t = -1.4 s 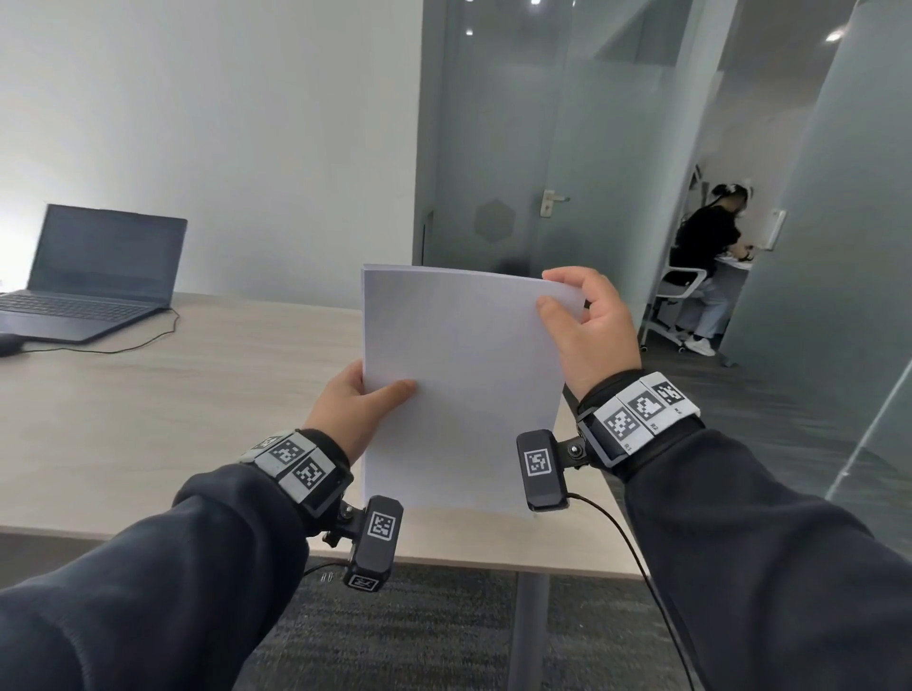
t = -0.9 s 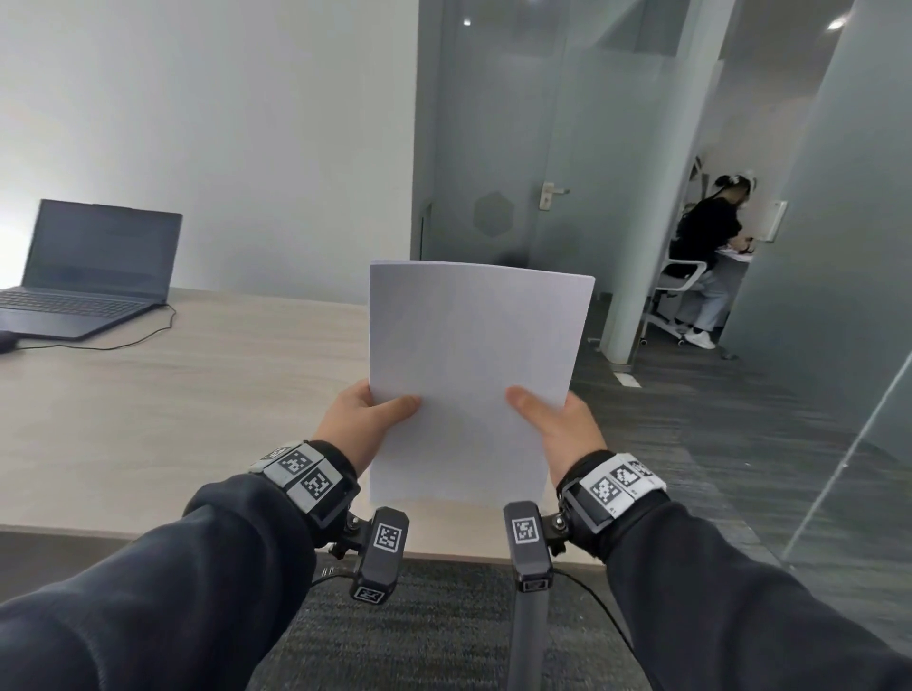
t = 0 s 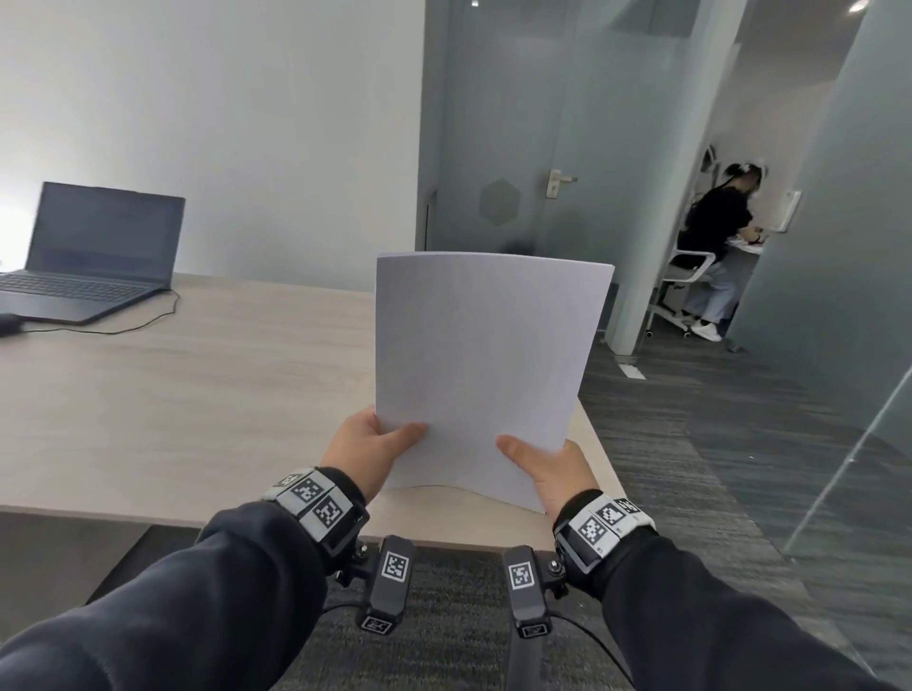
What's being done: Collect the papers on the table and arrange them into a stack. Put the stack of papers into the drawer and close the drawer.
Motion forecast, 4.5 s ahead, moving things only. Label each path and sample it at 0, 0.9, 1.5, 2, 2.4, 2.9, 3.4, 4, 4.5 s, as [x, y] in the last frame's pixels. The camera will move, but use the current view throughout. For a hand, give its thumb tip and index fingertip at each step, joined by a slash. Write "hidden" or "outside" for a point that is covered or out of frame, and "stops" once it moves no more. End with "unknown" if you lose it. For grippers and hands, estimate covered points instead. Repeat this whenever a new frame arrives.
stack of white papers: [477, 380] outside hidden hidden hidden hidden outside outside outside
left hand: [423, 425]/[420, 415] outside unknown
right hand: [500, 441]/[509, 432] outside unknown

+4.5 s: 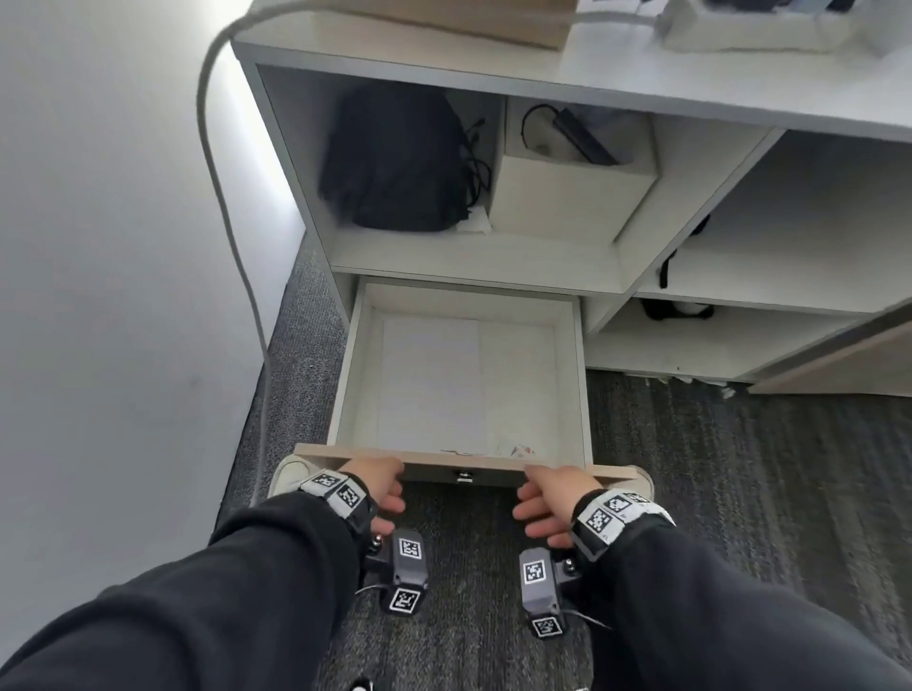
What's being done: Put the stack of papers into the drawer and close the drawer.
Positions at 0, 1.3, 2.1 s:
white drawer with wooden front: [463, 382] [468, 318] [475, 301]
left hand: [403, 462]/[409, 484] [400, 298]/[412, 328] [435, 306]/[440, 309]
right hand: [528, 465]/[516, 495] [536, 313]/[520, 339] [548, 308]/[544, 310]

